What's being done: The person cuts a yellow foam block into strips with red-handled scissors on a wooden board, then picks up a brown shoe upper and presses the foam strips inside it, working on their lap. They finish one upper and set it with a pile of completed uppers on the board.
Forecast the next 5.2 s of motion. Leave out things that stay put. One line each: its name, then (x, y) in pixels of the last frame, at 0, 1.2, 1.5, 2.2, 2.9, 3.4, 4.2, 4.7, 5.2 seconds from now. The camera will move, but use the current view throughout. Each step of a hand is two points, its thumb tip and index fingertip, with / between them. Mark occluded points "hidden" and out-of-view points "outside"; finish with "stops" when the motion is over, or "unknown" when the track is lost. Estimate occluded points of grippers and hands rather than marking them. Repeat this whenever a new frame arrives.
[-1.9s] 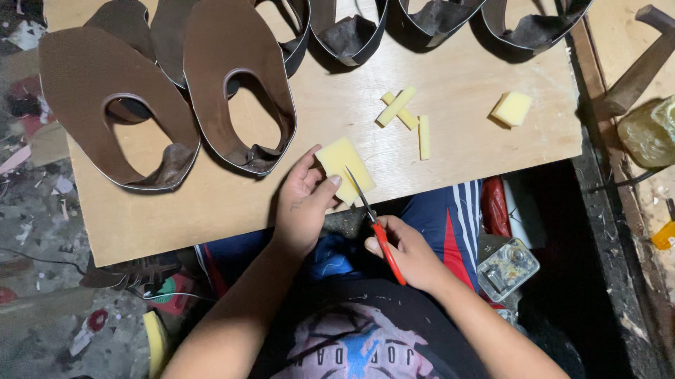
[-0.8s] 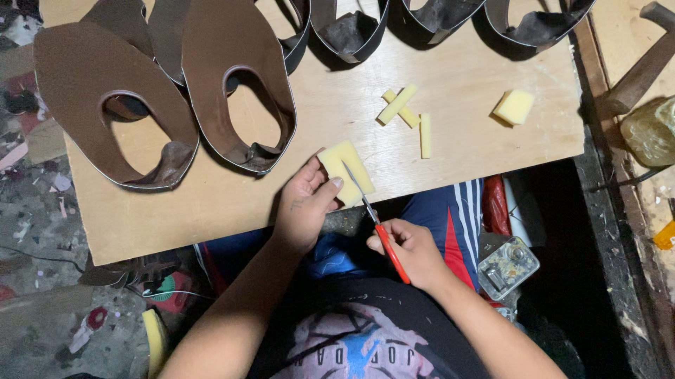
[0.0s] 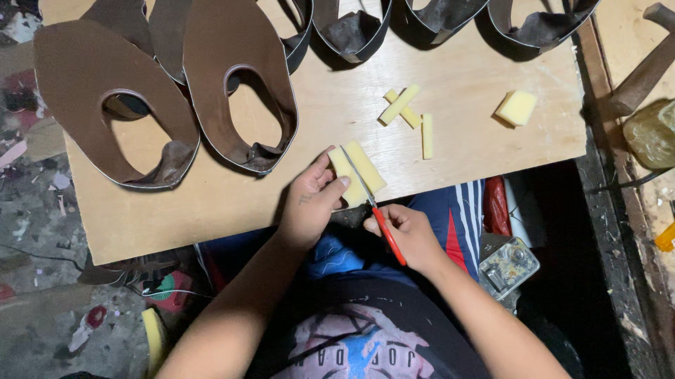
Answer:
red-handled scissors: (377, 212) (381, 222) (381, 222) (411, 200) (375, 226) (376, 225) (378, 227) (377, 224) (376, 221)
yellow foam piece: (355, 173) (351, 189) (353, 191) (368, 208) (335, 163) (340, 168) (340, 168) (358, 188) (353, 187)
left hand: (346, 180)/(340, 146) (352, 198)/(356, 185) (356, 198)/(359, 187) (361, 218)/(375, 197) (338, 176)/(339, 153) (339, 181)/(344, 161) (335, 179)/(318, 140) (356, 200)/(357, 170) (353, 197)/(361, 180)
right hand: (368, 223)/(375, 229) (373, 244)/(372, 218) (371, 244)/(376, 222) (384, 231)/(388, 209) (367, 254)/(371, 223) (366, 252)/(370, 228) (370, 251)/(376, 238) (369, 242)/(374, 230) (369, 238)/(376, 242)

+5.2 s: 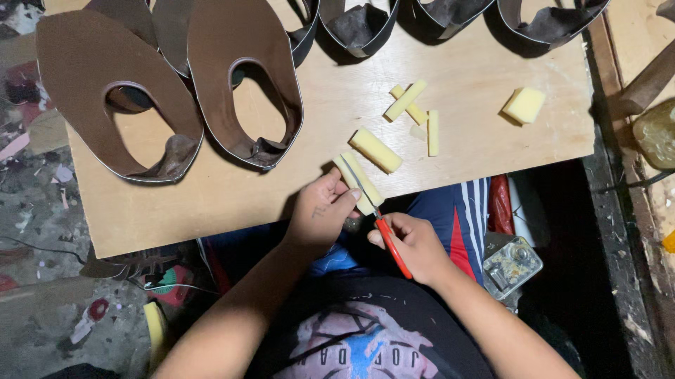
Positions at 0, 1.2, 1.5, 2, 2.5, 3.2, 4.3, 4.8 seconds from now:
red-handled scissors: (380, 218) (412, 154) (412, 179) (423, 193) (398, 210) (380, 223) (382, 224) (411, 196)
yellow foam piece: (358, 183) (303, 153) stops
yellow foam strip: (376, 151) (384, 145) (377, 172) (379, 194) (352, 173) (346, 166) (344, 167) (367, 199)
left hand: (357, 193)/(365, 176) (334, 172)/(325, 173) (372, 197)/(379, 174) (374, 213)/(386, 188) (350, 184)/(353, 165) (346, 179)/(349, 166) (347, 184)/(347, 162) (363, 211)/(373, 183)
right hand: (372, 235)/(380, 239) (399, 172)/(421, 161) (383, 206)/(403, 184) (389, 215)/(405, 189) (387, 234)/(385, 214) (371, 252)/(372, 218) (371, 254)/(378, 213) (387, 231)/(392, 201)

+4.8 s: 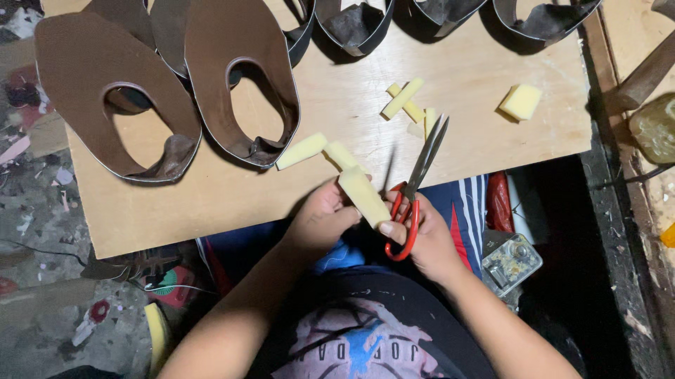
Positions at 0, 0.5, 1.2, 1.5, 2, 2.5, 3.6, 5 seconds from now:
red-handled scissors: (409, 194) (427, 196) (416, 190) (409, 202) (380, 223) (380, 222) (384, 221) (414, 191)
yellow foam strip: (365, 197) (365, 192) (387, 195) (370, 192) (342, 161) (346, 165) (352, 174) (375, 191)
left hand: (362, 209)/(371, 181) (357, 207)/(346, 163) (378, 242)/(371, 177) (366, 200)/(371, 174) (342, 175)/(325, 135) (344, 179)/(328, 138) (347, 181)/(334, 144) (358, 209)/(355, 179)
right hand: (386, 228)/(390, 199) (394, 217)/(416, 189) (394, 214)/(393, 192) (380, 226)/(397, 200) (371, 249)/(374, 221) (370, 249)/(374, 218) (375, 244)/(383, 230) (386, 214)/(396, 194)

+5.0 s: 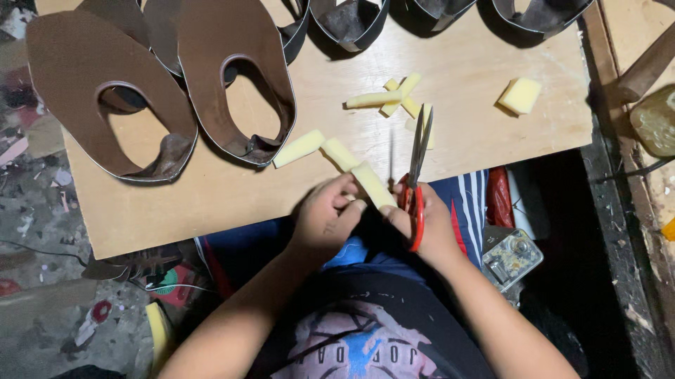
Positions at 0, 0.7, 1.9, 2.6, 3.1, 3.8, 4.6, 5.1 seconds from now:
red-handled scissors: (413, 187) (381, 191) (376, 217) (378, 218) (382, 213) (423, 182) (403, 162) (406, 222)
yellow foam piece: (298, 147) (317, 177) (328, 171) (328, 173) (353, 185) (342, 172) (328, 155) (328, 155)
yellow foam strip: (373, 187) (386, 146) stops
yellow foam strip: (341, 155) (341, 155) (341, 155) (341, 155) (341, 155) (395, 147) (361, 167) (376, 154)
left hand: (357, 206)/(353, 176) (326, 183)/(312, 174) (327, 173)/(330, 154) (324, 173)/(321, 145) (351, 186)/(341, 152) (379, 151)/(367, 118) (346, 185)/(351, 153) (368, 167)/(369, 148)
right hand: (385, 211)/(395, 190) (373, 210)/(386, 181) (369, 243)/(369, 223) (373, 241)/(384, 238) (374, 232)/(376, 221) (406, 203)/(418, 196) (384, 190)/(381, 179) (395, 249)/(398, 232)

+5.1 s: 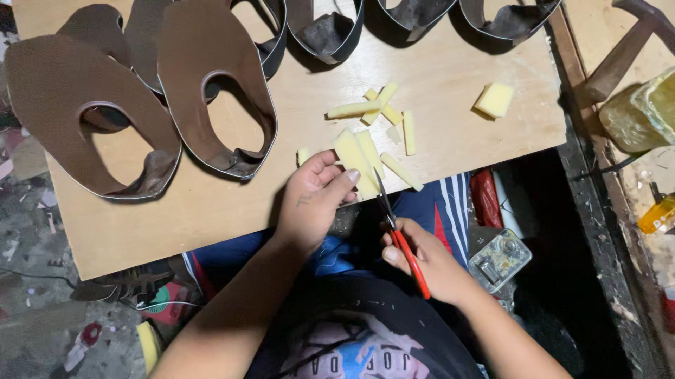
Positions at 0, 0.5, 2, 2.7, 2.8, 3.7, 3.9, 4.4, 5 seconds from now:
red-handled scissors: (393, 227) (392, 224) (408, 197) (432, 146) (444, 131) (443, 172) (443, 172) (437, 171) (435, 167)
yellow foam strip: (369, 151) (369, 151) (369, 151) (369, 151) (369, 151) (386, 156) (387, 171) (374, 160) (388, 153)
yellow foam strip: (355, 162) (362, 161) (389, 161) (330, 139) stops
thin yellow foam offcut: (402, 171) (402, 171) hidden (402, 142) (406, 134) (418, 136) stops
thin yellow foam offcut: hidden hidden (401, 151) (417, 129) (420, 119) stops
left hand: (352, 175)/(353, 156) (359, 174)/(354, 152) (379, 173)/(360, 140) (316, 185)/(295, 155) (319, 188)/(301, 159) (374, 179)/(363, 128) (374, 179)/(384, 159) (350, 178)/(358, 152) (343, 126)/(335, 116)
right hand: (384, 254)/(387, 237) (384, 252)/(384, 229) (398, 217)/(408, 216) (422, 162)/(441, 151) (431, 149)/(449, 139) (417, 186)/(441, 174) (419, 186)/(442, 175) (415, 186)/(437, 173) (413, 183)/(436, 169)

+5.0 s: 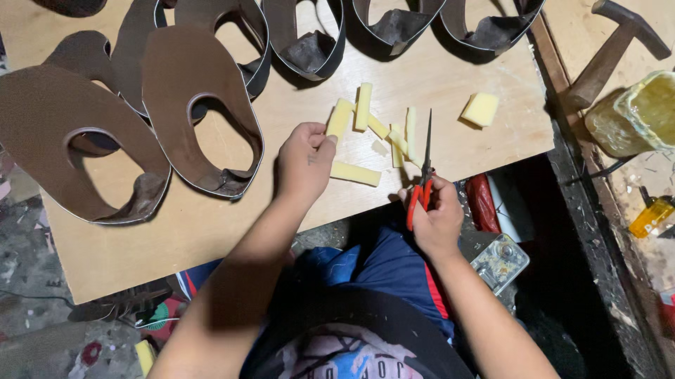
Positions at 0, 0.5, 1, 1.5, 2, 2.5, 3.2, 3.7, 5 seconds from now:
red-handled scissors: (425, 177) (425, 178) (426, 176) (418, 179) (385, 214) (386, 215) (385, 220) (397, 205) (403, 164)
yellow foam strip: (339, 120) (350, 170) (343, 156) (342, 151) (355, 157) (351, 158) (352, 164) (376, 168) (324, 154)
left hand: (332, 140)/(323, 130) (336, 162)/(339, 150) (338, 164)/(329, 144) (346, 166)/(344, 154) (359, 173)/(356, 159) (359, 174)/(361, 161) (349, 165)/(340, 136) (376, 166)/(377, 142) (267, 230)/(274, 223)
right hand: (404, 194)/(427, 179) (404, 194)/(426, 180) (404, 193)/(424, 180) (403, 196)/(422, 181) (375, 236)/(377, 219) (379, 235)/(380, 223) (380, 241)/(380, 229) (390, 222)/(390, 217) (395, 180)/(390, 177)

